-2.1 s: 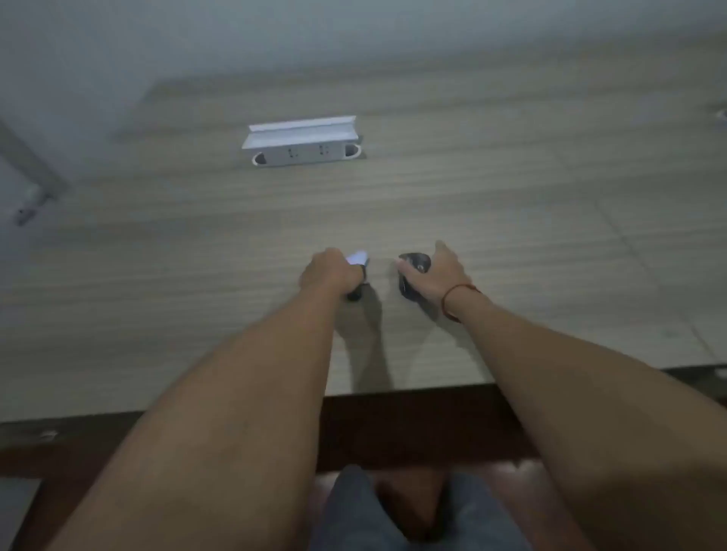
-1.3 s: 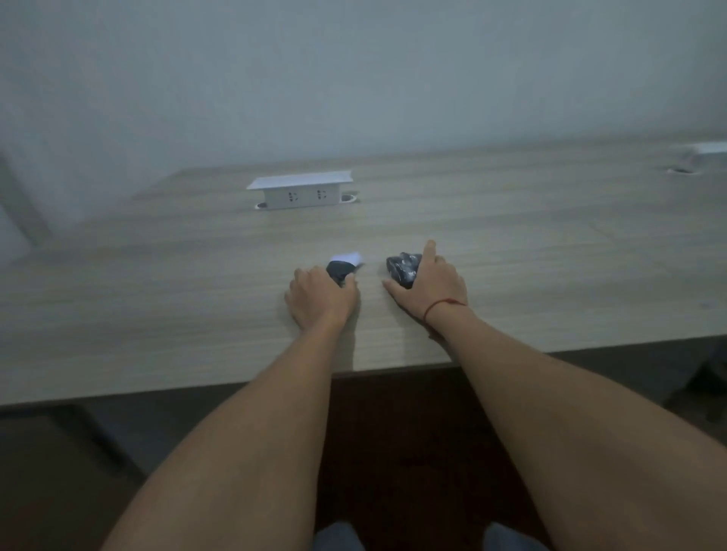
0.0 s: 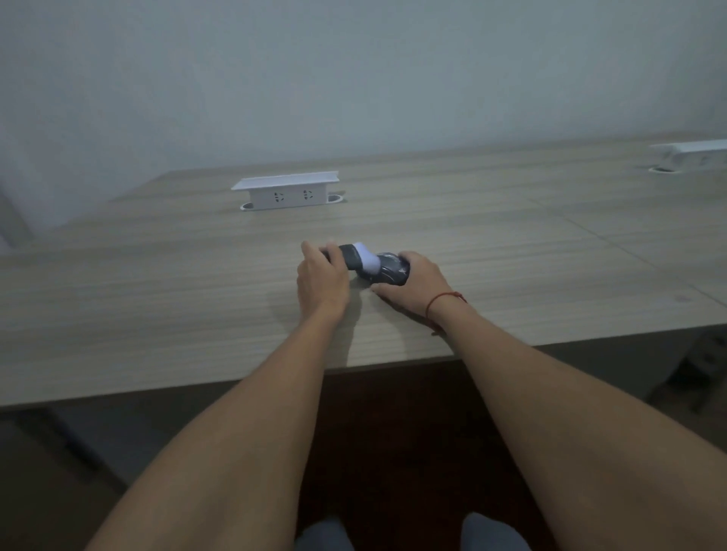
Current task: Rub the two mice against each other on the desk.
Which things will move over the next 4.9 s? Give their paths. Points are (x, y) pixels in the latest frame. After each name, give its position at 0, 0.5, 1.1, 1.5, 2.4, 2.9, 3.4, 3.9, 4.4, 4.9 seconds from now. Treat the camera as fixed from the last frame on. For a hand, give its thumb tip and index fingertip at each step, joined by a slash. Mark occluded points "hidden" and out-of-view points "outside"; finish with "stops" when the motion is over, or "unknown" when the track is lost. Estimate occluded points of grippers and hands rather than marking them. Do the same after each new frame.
black brush with white bristles: (352, 257) (364, 259) (365, 271) (361, 275) (359, 274) (340, 263) (361, 256) (335, 262) (340, 253) (376, 260)
left hand: (327, 237)/(324, 254) (348, 235)/(342, 247) (342, 245)/(337, 260) (335, 253)/(332, 265) (335, 251)/(334, 263) (317, 242)/(313, 256) (349, 240)/(337, 251) (319, 249)/(313, 257) (317, 245)/(316, 254) (366, 242)/(355, 247)
right hand: (373, 288)/(389, 267) (380, 285)/(392, 268) (392, 258)/(395, 275) (391, 260)/(393, 263) (391, 262)/(395, 261) (385, 264)/(389, 263) (375, 287)/(387, 261) stops

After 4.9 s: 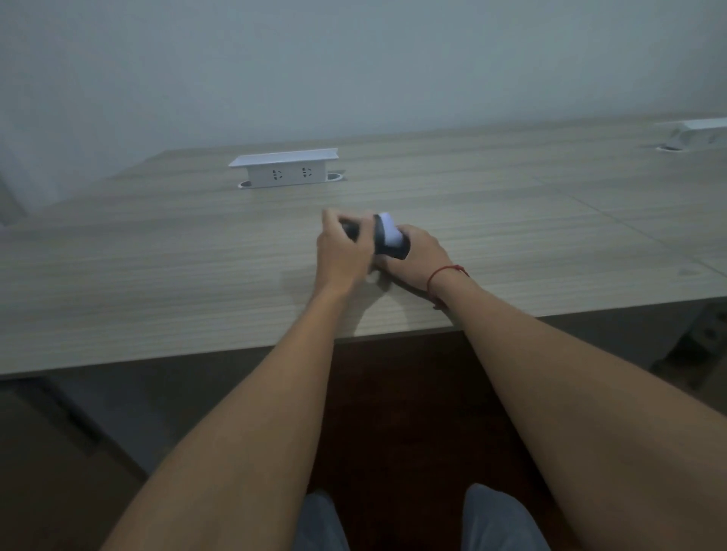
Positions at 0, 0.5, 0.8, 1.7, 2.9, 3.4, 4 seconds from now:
black brush with white bristles: (376, 232) (381, 232) (377, 232) (348, 229) (341, 232) (340, 229) (347, 233)
dark gray computer mouse: (395, 248) (401, 246) (399, 245) (386, 243) (375, 245) stops
left hand: (366, 214)/(355, 219) (369, 215)/(357, 220) (361, 216)/(352, 221) (327, 214)/(322, 228) (315, 220)/(313, 233) (314, 219)/(311, 232) (324, 217)/(320, 231)
right hand: (370, 259)/(381, 244) (372, 260)/(399, 227) (369, 260)/(386, 241) (375, 255)/(392, 232) (377, 226)/(403, 235) (386, 223)/(400, 230) (380, 230)/(391, 228)

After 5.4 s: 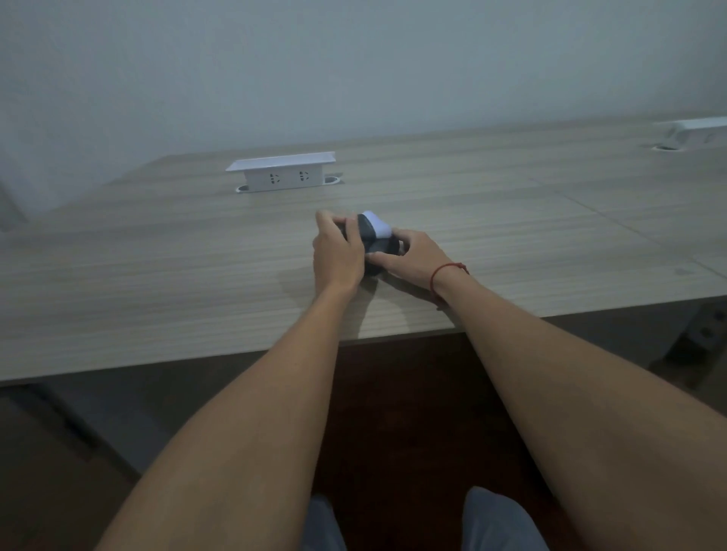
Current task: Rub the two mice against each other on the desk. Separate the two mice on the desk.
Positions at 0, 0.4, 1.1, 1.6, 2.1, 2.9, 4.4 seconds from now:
black brush with white bristles: (365, 227) (335, 243) (330, 237) (346, 241) (335, 246) (341, 230) (329, 234)
left hand: (346, 212)/(341, 222) (316, 228)/(312, 238) (303, 220)/(305, 237) (319, 219)/(317, 233) (309, 224)/(306, 237) (320, 216)/(318, 229) (310, 218)/(308, 233)
right hand: (361, 256)/(375, 242) (363, 255)/(384, 228) (380, 247)/(388, 228) (381, 244)/(389, 239) (383, 243)/(392, 237) (386, 240)/(392, 237) (368, 268)/(372, 242)

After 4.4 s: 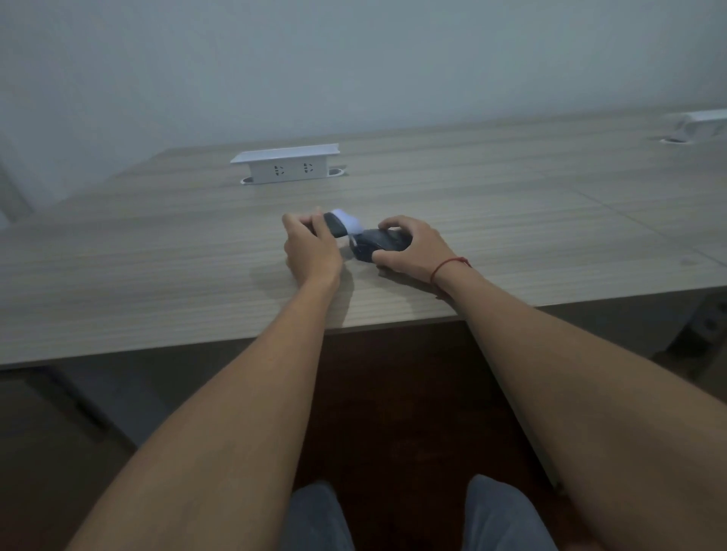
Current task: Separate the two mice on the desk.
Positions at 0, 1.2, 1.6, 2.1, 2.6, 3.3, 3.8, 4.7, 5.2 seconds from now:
black brush with white bristles: (334, 224) (352, 227) (340, 237) (341, 225) (348, 237) (354, 237) (349, 237) (344, 230) (356, 240)
left hand: (315, 207)/(313, 222) (329, 207)/(326, 223) (315, 216)/(310, 228) (315, 206)/(317, 224) (329, 224)/(320, 228) (333, 220)/(326, 225) (330, 220)/(321, 223) (321, 220)/(318, 224) (328, 218)/(324, 224)
right hand: (372, 257)/(376, 231) (372, 259)/(384, 236) (379, 257)/(387, 222) (375, 253)/(390, 222) (391, 232)/(394, 221) (390, 228)/(387, 227) (384, 230)/(391, 222) (394, 228)/(384, 228) (375, 232)/(383, 226)

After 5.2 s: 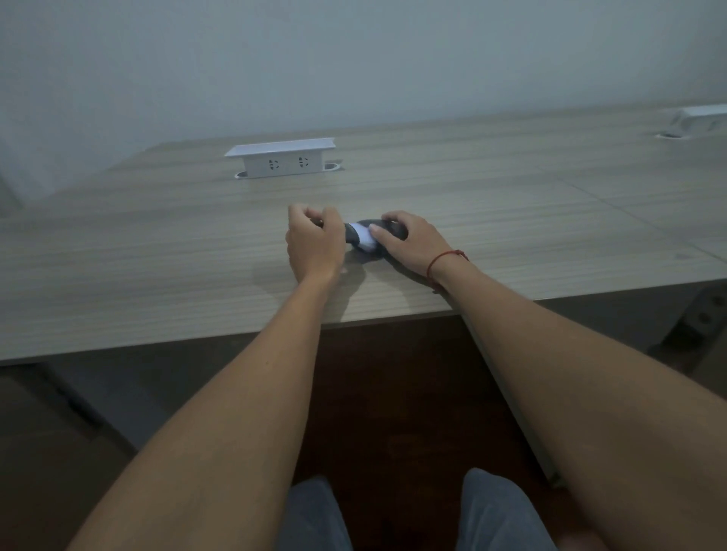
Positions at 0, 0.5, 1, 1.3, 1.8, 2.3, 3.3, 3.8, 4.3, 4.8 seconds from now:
black brush with white bristles: (352, 234) (345, 228) (350, 223) (351, 222) (350, 218) (350, 220) (343, 215) (348, 220) (368, 208) (369, 202)
left hand: (324, 212)/(319, 218) (316, 212)/(312, 216) (323, 207)/(322, 209) (326, 208)/(326, 209) (332, 206)/(331, 206) (328, 208)/(330, 217) (324, 194)/(318, 212) (333, 207)/(330, 213) (352, 192)/(354, 206) (352, 183)/(356, 203)
right hand: (372, 226)/(380, 220) (370, 249)/(379, 219) (371, 225)/(391, 216) (391, 225)/(394, 211) (376, 230)/(395, 209) (370, 239)/(392, 213) (366, 230)/(396, 214) (365, 240)/(391, 246) (365, 239)/(380, 238) (365, 238)/(387, 240)

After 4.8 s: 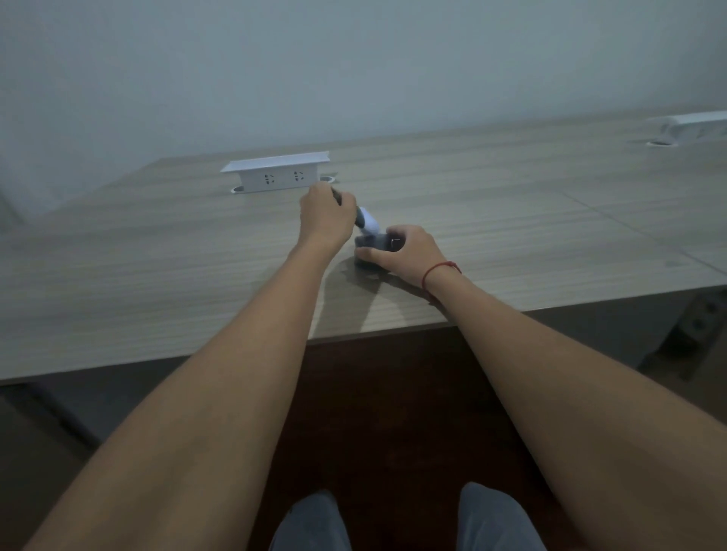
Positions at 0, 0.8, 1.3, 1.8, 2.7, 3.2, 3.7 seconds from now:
black brush with white bristles: (359, 216) (351, 223) (340, 239) (359, 246) (354, 237) (344, 230) (326, 242)
left hand: (342, 197)/(346, 217) (330, 203)/(333, 215) (321, 227)/(322, 239) (340, 231)/(339, 240) (335, 232)/(343, 239) (323, 218)/(330, 231) (323, 240)/(311, 256)
right hand: (356, 251)/(378, 253) (358, 252)/(391, 225) (399, 233)/(397, 239) (394, 234)/(391, 237) (395, 227)/(392, 252) (398, 223)/(394, 248) (373, 247)/(386, 245)

